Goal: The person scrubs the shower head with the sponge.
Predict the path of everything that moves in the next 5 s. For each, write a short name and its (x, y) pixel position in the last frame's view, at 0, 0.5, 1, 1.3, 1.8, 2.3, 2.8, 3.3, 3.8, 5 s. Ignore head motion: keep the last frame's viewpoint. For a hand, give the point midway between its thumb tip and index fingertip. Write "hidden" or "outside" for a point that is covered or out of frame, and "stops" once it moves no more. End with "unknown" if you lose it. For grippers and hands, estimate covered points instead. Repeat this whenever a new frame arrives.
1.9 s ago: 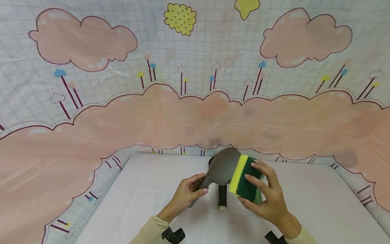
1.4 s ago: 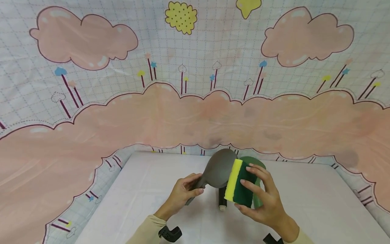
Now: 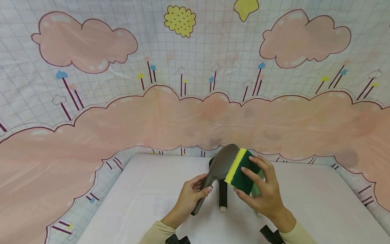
yellow and green sponge: (242, 171) (242, 169) (243, 162) (237, 161) (243, 157) (235, 160) (236, 159) (244, 156) (248, 156) (245, 162)
left hand: (207, 180) (212, 181) (213, 183) (216, 182) (216, 181) (217, 180) (218, 182) (214, 184) (212, 183) (209, 180)
right hand: (235, 179) (235, 177) (236, 170) (230, 169) (235, 165) (227, 168) (228, 167) (236, 164) (240, 163) (237, 169)

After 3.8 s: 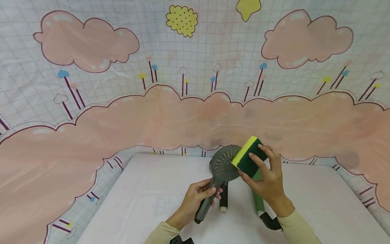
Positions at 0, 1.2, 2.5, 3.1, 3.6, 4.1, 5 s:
gray shower head: (221, 174) (217, 171) (217, 167) (218, 164) (219, 165) (219, 165) (218, 161)
yellow and green sponge: (249, 157) (246, 162) (244, 166) (235, 171) (237, 168) (231, 172) (222, 188)
left hand: (213, 183) (209, 180) (209, 177) (211, 173) (212, 174) (211, 174) (210, 169)
right hand: (242, 163) (238, 169) (236, 173) (227, 178) (228, 175) (223, 179) (213, 196)

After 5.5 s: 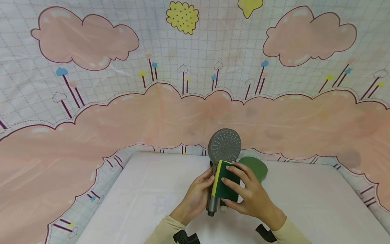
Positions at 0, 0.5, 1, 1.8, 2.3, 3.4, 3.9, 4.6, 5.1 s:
gray shower head: (221, 158) (219, 158) (218, 158) (215, 154) (214, 153) (213, 154) (214, 155) (216, 157) (219, 162)
yellow and green sponge: (227, 181) (224, 186) (224, 188) (223, 192) (223, 192) (224, 188) (225, 192) (228, 188) (230, 187)
left hand: (213, 171) (212, 167) (212, 167) (209, 163) (210, 161) (209, 161) (212, 164) (211, 167) (213, 171)
right hand: (217, 190) (215, 195) (216, 197) (213, 202) (214, 200) (215, 198) (216, 202) (218, 198) (220, 196)

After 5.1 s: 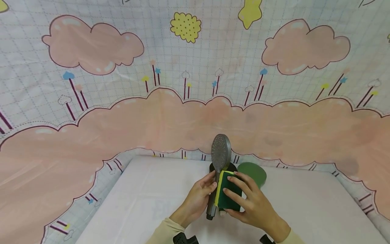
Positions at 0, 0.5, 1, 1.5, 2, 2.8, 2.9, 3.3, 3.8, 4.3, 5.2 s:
gray shower head: (219, 166) (219, 167) (219, 167) (220, 170) (221, 172) (220, 173) (220, 174) (218, 175) stops
yellow and green sponge: (229, 190) (231, 189) (234, 185) (237, 180) (243, 177) (242, 177) (243, 176) (243, 178) (244, 176) (242, 180) (239, 181)
left hand: (213, 175) (212, 177) (212, 178) (211, 180) (211, 182) (213, 184) (212, 184) (210, 185) (207, 188) (206, 187) (209, 190)
right hand: (220, 200) (223, 198) (226, 196) (230, 191) (236, 187) (236, 187) (237, 186) (236, 187) (238, 186) (236, 190) (232, 191)

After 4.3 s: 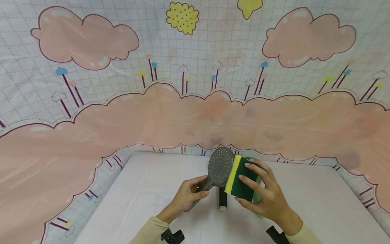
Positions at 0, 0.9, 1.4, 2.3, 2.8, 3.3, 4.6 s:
gray shower head: (216, 174) (215, 173) (219, 177) (219, 179) (206, 168) (200, 169) (195, 173)
yellow and green sponge: (241, 178) (238, 179) (241, 173) (242, 168) (254, 167) (269, 171) (283, 194)
left hand: (205, 184) (208, 187) (211, 190) (214, 191) (203, 181) (196, 178) (191, 178)
right hand: (235, 188) (231, 189) (234, 183) (235, 177) (247, 175) (260, 177) (273, 195)

